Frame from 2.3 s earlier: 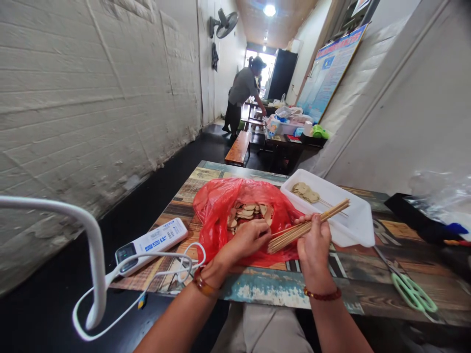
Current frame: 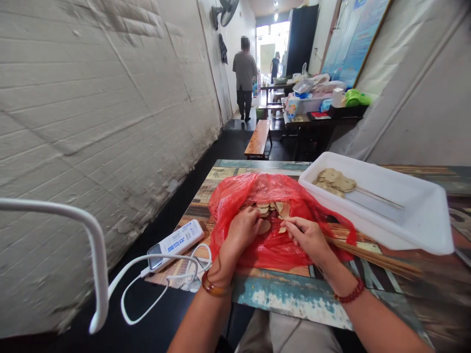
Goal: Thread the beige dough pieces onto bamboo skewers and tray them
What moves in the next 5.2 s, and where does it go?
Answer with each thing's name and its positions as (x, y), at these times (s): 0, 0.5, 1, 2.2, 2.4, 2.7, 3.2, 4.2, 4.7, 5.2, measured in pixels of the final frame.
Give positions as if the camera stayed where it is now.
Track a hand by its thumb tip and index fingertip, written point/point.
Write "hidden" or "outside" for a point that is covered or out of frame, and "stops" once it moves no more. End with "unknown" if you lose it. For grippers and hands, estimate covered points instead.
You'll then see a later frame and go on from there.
single bamboo skewer: (311, 245) (318, 247) (319, 250) (310, 255) (307, 256) (308, 255) (309, 252) (304, 259) stops
round beige dough slice: (264, 227) (264, 227) (263, 220) (271, 213) (276, 220) (278, 218) (271, 213) (268, 206) stops
left hand: (262, 221)/(263, 223) (263, 224)/(265, 226) (266, 221)/(261, 224) (276, 219)/(275, 211) (278, 222)/(282, 216) (279, 218)/(279, 213) (276, 214)/(272, 210) (269, 209)/(269, 207) stops
right hand: (285, 224)/(280, 226) (295, 217)/(290, 219) (298, 215)/(293, 217) (294, 221)/(289, 216) (290, 222)/(287, 216) (291, 220)/(292, 221) (295, 218)/(293, 212) (283, 230)/(276, 224) stops

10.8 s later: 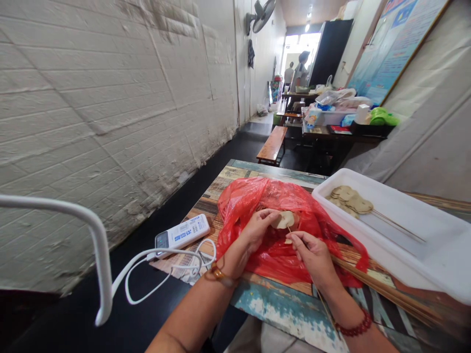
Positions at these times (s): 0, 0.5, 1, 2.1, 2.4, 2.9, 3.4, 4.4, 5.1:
single bamboo skewer: (310, 273) (306, 271) (307, 272) (316, 274) (322, 274) (319, 268) (323, 270) (323, 267) (315, 273)
round beige dough slice: (284, 220) (276, 214) (281, 218) (290, 218) (298, 215) (297, 213) (300, 212) (304, 211) (287, 222)
beige dough slice: hidden hidden hidden hidden hidden hidden (272, 215) (289, 222) (275, 209)
left hand: (281, 214)/(282, 216) (278, 214)/(278, 217) (281, 216)/(281, 223) (270, 206)/(271, 211) (267, 213)/(272, 212) (272, 210)/(273, 209) (272, 214)/(274, 214) (288, 222)/(284, 225) (273, 211)/(269, 205)
right hand: (291, 236)/(286, 237) (287, 240)/(283, 241) (288, 240)/(284, 243) (299, 236)/(294, 237) (306, 233)/(300, 232) (304, 231)/(298, 231) (307, 230)/(302, 230) (311, 228)/(305, 228) (297, 240)/(292, 241)

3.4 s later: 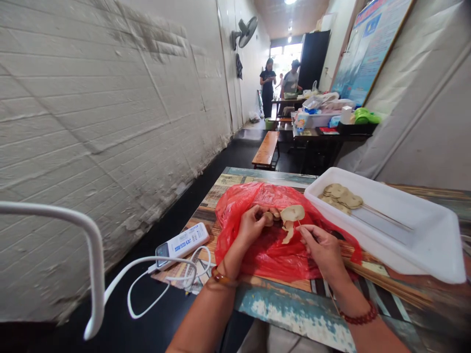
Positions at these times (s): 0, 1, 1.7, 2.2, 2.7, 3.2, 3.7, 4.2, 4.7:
single bamboo skewer: (319, 266) (318, 263) (311, 270) (305, 271) stops
round beige dough slice: (293, 213) (297, 211) (282, 224) (276, 227) stops
beige dough slice: (268, 218) (284, 223) (270, 212) (267, 211) (268, 212) (269, 214) (269, 213) (269, 216) (274, 217)
left hand: (268, 217)/(270, 217) (283, 223)/(280, 226) (267, 214)/(264, 208) (266, 213)/(262, 204) (267, 213)/(263, 205) (267, 218)/(266, 205) (270, 217)/(267, 204) (267, 214)/(265, 205) (271, 217)/(269, 207)
right hand: (301, 229)/(297, 230) (304, 226)/(300, 228) (292, 240)/(288, 242) (285, 244)/(281, 245) stops

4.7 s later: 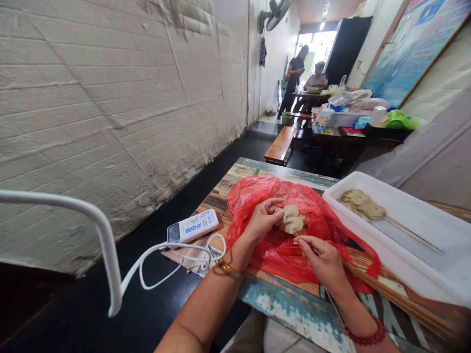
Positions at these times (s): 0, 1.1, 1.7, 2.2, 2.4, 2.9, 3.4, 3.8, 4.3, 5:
left hand: (288, 213)/(285, 203) (286, 218)/(285, 197) (287, 212)/(287, 205) (289, 211)/(285, 215) (290, 214)/(288, 215) (289, 215)/(283, 213) (284, 207)/(287, 207) (291, 218)/(291, 213) (287, 210)/(290, 210) (290, 213)/(293, 218)

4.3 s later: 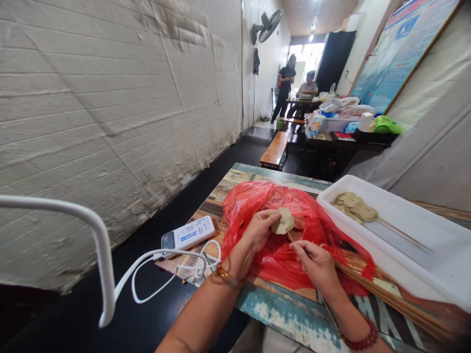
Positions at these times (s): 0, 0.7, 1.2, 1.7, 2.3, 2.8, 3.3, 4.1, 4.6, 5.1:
single bamboo skewer: (311, 276) (311, 277) (312, 276) (314, 277) (326, 275) (335, 277) (334, 274) stops
round beige dough slice: (284, 226) (287, 228) (291, 231) (291, 231) (302, 224) (311, 219) (311, 219) (311, 220) (309, 221) (306, 224)
beige dough slice: (283, 217) (287, 220) (290, 223) (289, 223) (301, 216) (311, 212) (311, 212) (311, 213) (309, 213) (304, 216)
left hand: (282, 215)/(286, 215) (286, 218)/(288, 222) (289, 221)/(290, 223) (293, 228)/(290, 221) (276, 212)/(277, 213) (281, 221)/(284, 220) (290, 219)/(292, 222) (288, 217)/(290, 219) (282, 207)/(278, 209) (287, 219)/(284, 213)
right hand: (294, 246)/(290, 249) (294, 245)/(291, 251) (295, 243)/(294, 253) (296, 242)/(294, 252) (310, 236)/(305, 243) (318, 233)/(312, 235) (318, 232)/(312, 237) (318, 232)/(314, 238) (319, 234)/(313, 238) (314, 237)/(309, 244)

